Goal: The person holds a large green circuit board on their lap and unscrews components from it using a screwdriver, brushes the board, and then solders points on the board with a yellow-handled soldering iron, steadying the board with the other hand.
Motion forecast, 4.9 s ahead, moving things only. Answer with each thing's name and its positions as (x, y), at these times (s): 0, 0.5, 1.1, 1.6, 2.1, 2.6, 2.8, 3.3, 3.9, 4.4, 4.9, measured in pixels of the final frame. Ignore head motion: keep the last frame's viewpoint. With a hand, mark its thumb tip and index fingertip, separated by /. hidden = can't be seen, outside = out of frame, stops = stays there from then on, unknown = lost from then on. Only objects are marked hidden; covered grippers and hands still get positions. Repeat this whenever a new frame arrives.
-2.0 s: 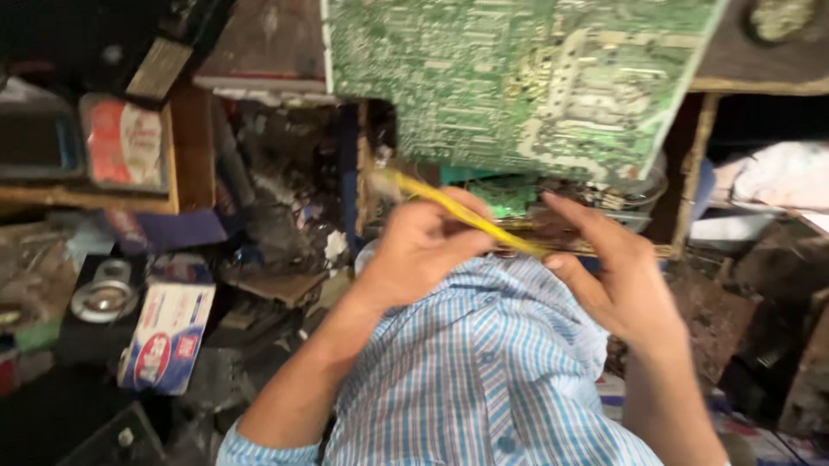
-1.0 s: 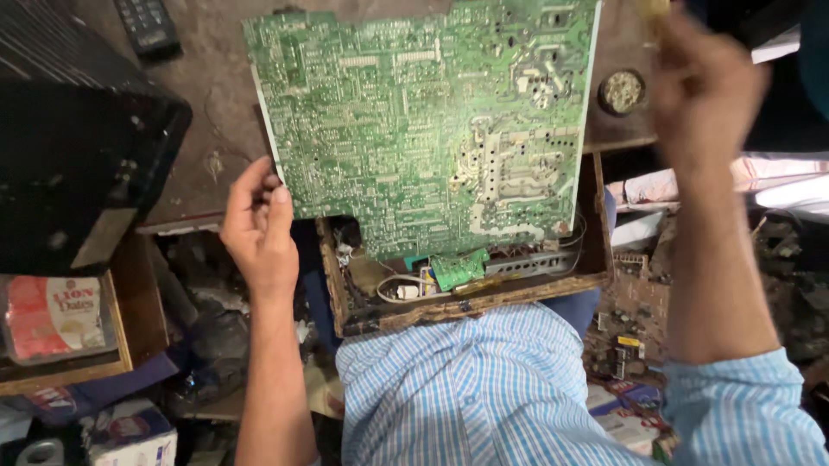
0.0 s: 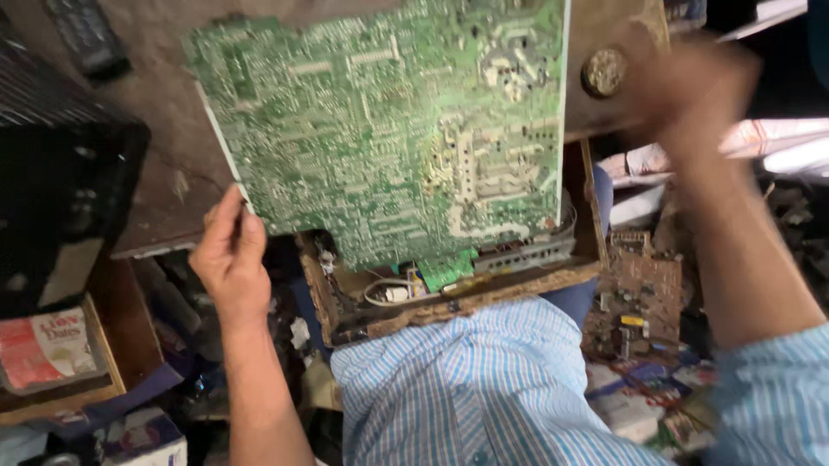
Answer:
large green circuit board: (392, 129) (387, 131) (388, 131) (400, 120) (400, 122) (403, 122) (400, 124) (394, 123) (435, 208) (398, 134) (398, 134)
yellow toothbrush: (614, 29) (650, 33) (600, 37) (490, 101) (532, 54) (508, 85) (504, 71) (513, 197) (519, 292) (511, 249) (511, 249)
left hand: (257, 215)/(239, 188) (255, 217)/(237, 187) (254, 216)/(237, 187) (262, 215)/(242, 186) (261, 214)/(245, 185) (266, 216)/(247, 187) (266, 216)/(246, 187) (259, 213)/(240, 185) (251, 214)/(247, 215) (458, 290)/(440, 292) (470, 296)/(449, 292)
right hand: (656, 41)/(636, 94) (675, 57)/(660, 40) (611, 79)/(608, 58) (521, 135)/(493, 116) (525, 101)/(507, 76) (541, 95)/(539, 81) (529, 98)/(504, 79) (683, 68)/(682, 51) (566, 296)/(553, 278) (551, 267)/(553, 260) (524, 288)/(525, 267)

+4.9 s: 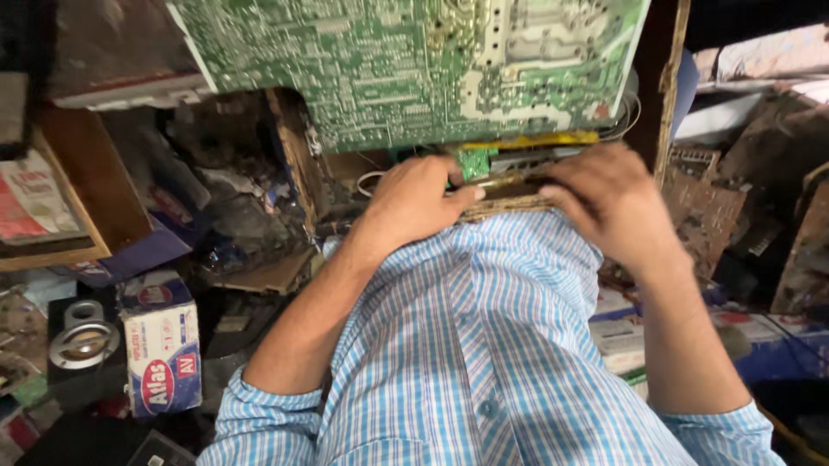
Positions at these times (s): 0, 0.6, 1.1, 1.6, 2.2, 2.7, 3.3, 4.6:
large green circuit board: (427, 52) (427, 52) (427, 52) (427, 52) outside outside outside outside
amber-handled screwdriver: (508, 177) (503, 195) (675, 135) (715, 69) outside outside outside outside
left hand: (478, 196)/(455, 189) (433, 214)/(420, 184) outside (540, 107)/(535, 93) outside outside outside outside
right hand: (544, 194)/(551, 169) (511, 218)/(512, 178) (649, 145)/(650, 125) (606, 101)/(649, 51) outside outside outside outside

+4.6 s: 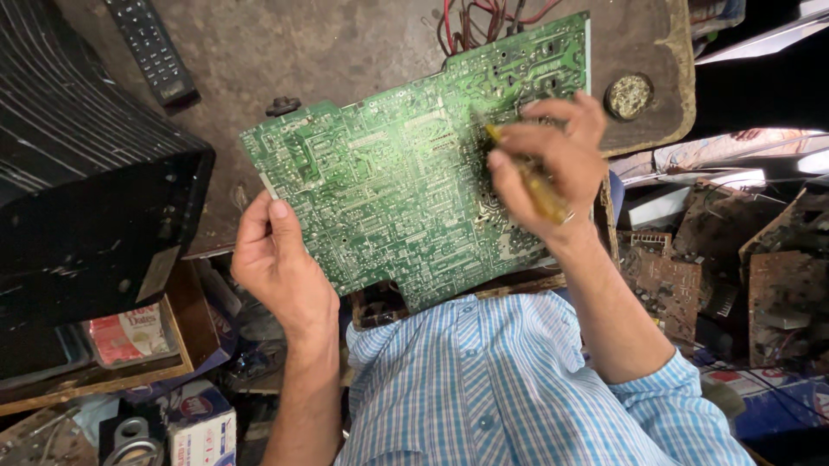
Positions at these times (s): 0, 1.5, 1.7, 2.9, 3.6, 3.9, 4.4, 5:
large green circuit board: (425, 168) (424, 160) (415, 152) (418, 154) (418, 155) (422, 149) (424, 152) (431, 149)
amber-handled screwdriver: (525, 171) (658, 174) (671, 196) (628, 130) (617, 142) (667, 139) (608, 265) (474, 268)
worn wooden drawer: (466, 287) (466, 287) (466, 287) (466, 287) (466, 287) (466, 287) (466, 287) (486, 274)
left hand: (281, 204)/(280, 184) (269, 165)/(270, 151) (267, 156)/(271, 142) (282, 169)/(269, 140) (282, 169)/(266, 141) (282, 167)/(269, 136) (255, 173)/(261, 133) (236, 175)/(244, 152)
right hand: (497, 144)/(511, 137) (638, 159)/(652, 149) (642, 183)/(663, 170) (596, 121)/(625, 115) (589, 125)/(618, 118) (634, 132)/(662, 114) (622, 282)/(618, 260) (503, 316)/(509, 303)

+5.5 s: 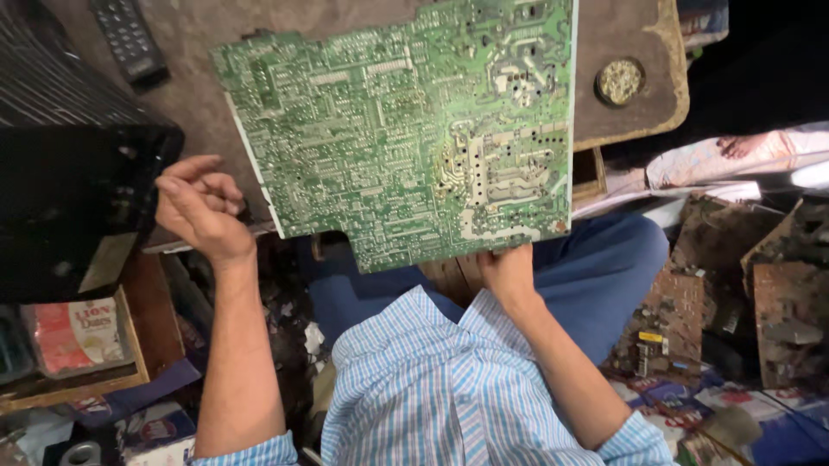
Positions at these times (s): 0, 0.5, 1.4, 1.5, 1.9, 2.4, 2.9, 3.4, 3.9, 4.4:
large green circuit board: (408, 136) (408, 136) (408, 136) (408, 136) (408, 136) (408, 136) (408, 136) (408, 136) (379, 138) (381, 147)
yellow-handled soldering iron: hidden hidden hidden (524, 238) hidden hidden hidden (717, 171) (672, 158) (774, 192)
left hand: (160, 185)/(211, 166) (175, 179)/(218, 168) (215, 167)/(227, 162) (206, 190)/(232, 182) (295, 283)/(314, 286) (212, 249)/(199, 247) (266, 183)/(267, 203) (213, 153)/(213, 146) (205, 146)/(221, 145) (205, 156)/(227, 152)
right hand: (482, 246)/(480, 234) (450, 196)/(446, 187) (482, 185)/(475, 192) (530, 214)/(519, 222) (722, 237)/(685, 228) (737, 229)/(717, 216) (731, 221)/(731, 205) (744, 202)/(747, 189) (688, 178)/(686, 167) (746, 221)/(745, 198)

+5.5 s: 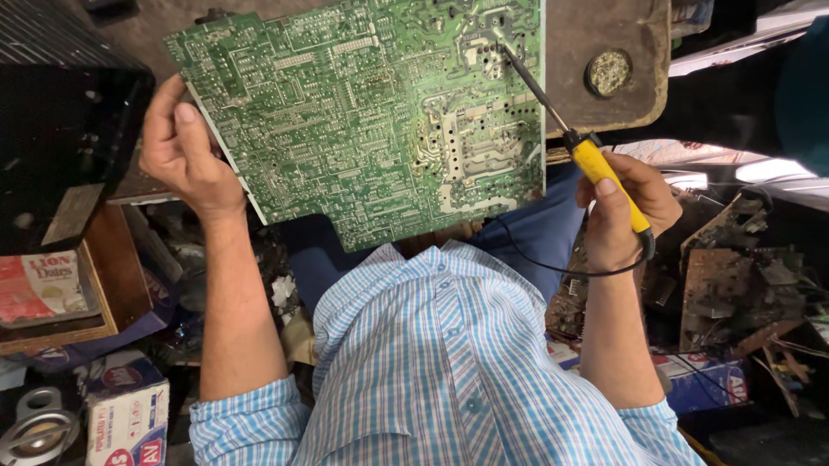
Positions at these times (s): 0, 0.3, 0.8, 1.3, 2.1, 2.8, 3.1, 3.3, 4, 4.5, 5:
yellow-handled soldering iron: (580, 146) (577, 147) (576, 145) (563, 156) (596, 153) (573, 155) (573, 146) (573, 146) (576, 146) (564, 164) (561, 156)
left hand: (182, 105)/(181, 74) (188, 105)/(183, 72) (195, 103)/(179, 67) (193, 101)/(177, 66) (193, 101)/(179, 67) (188, 100)/(177, 60) (189, 102)/(176, 61) (194, 104)/(183, 65) (190, 98)/(176, 57) stops
right hand: (608, 181)/(610, 158) (601, 181)/(606, 159) (602, 177)/(594, 156) (577, 193)/(589, 175) (620, 197)/(622, 172) (604, 194)/(604, 173) (603, 184)/(603, 163) (602, 185)/(605, 164) (608, 184)/(606, 162) (572, 196)/(588, 174) (580, 194)/(586, 167)

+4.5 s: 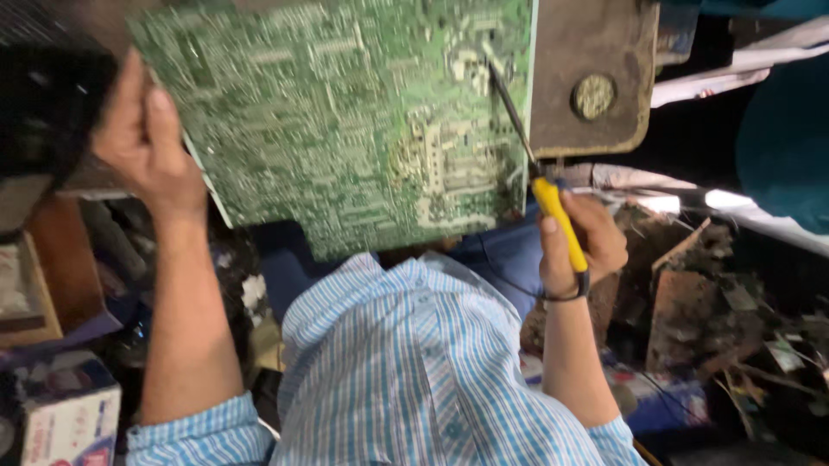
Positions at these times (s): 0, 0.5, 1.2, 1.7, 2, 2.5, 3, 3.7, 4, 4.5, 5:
yellow-handled soldering iron: (543, 185) (541, 177) (536, 177) (547, 173) (540, 174) (532, 176) (535, 173) (531, 177) (540, 172) (541, 172) (549, 166)
right hand: (549, 218)/(565, 197) (557, 216)/(564, 189) (556, 217)/(560, 190) (572, 214)/(572, 191) (561, 216)/(567, 193) (552, 214)/(555, 190) (559, 214)/(561, 188) (542, 216)/(555, 193) (561, 208)/(561, 184) (559, 212)/(567, 186) (574, 206)/(577, 181)

